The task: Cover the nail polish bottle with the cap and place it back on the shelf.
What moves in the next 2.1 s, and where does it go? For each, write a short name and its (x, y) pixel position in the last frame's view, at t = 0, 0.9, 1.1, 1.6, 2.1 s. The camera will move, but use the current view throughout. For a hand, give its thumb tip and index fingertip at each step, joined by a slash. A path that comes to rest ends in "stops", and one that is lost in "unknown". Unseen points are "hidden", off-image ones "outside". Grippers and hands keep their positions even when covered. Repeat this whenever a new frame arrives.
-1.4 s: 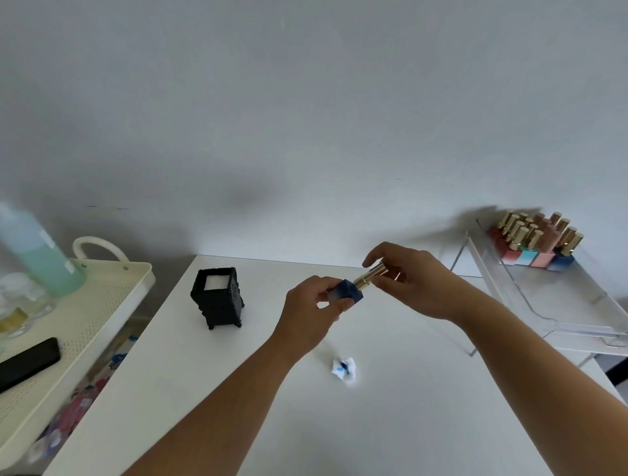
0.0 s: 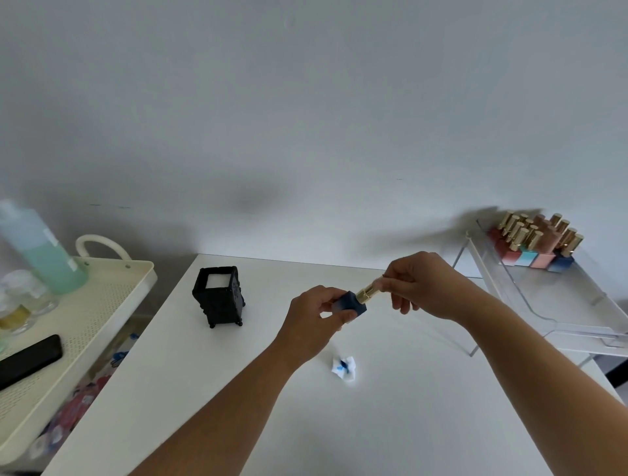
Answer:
blue nail polish bottle with gold cap: (354, 301) (352, 306) (355, 301) (518, 267) (577, 277)
left hand: (353, 312)/(352, 296) (351, 316)/(349, 301) (352, 310)/(354, 296) (488, 293)/(472, 265) (547, 316)/(523, 280)
right hand: (372, 286)/(379, 292) (370, 287)/(368, 292) (367, 281)/(366, 282) (525, 241)/(531, 247) (581, 255)/(580, 254)

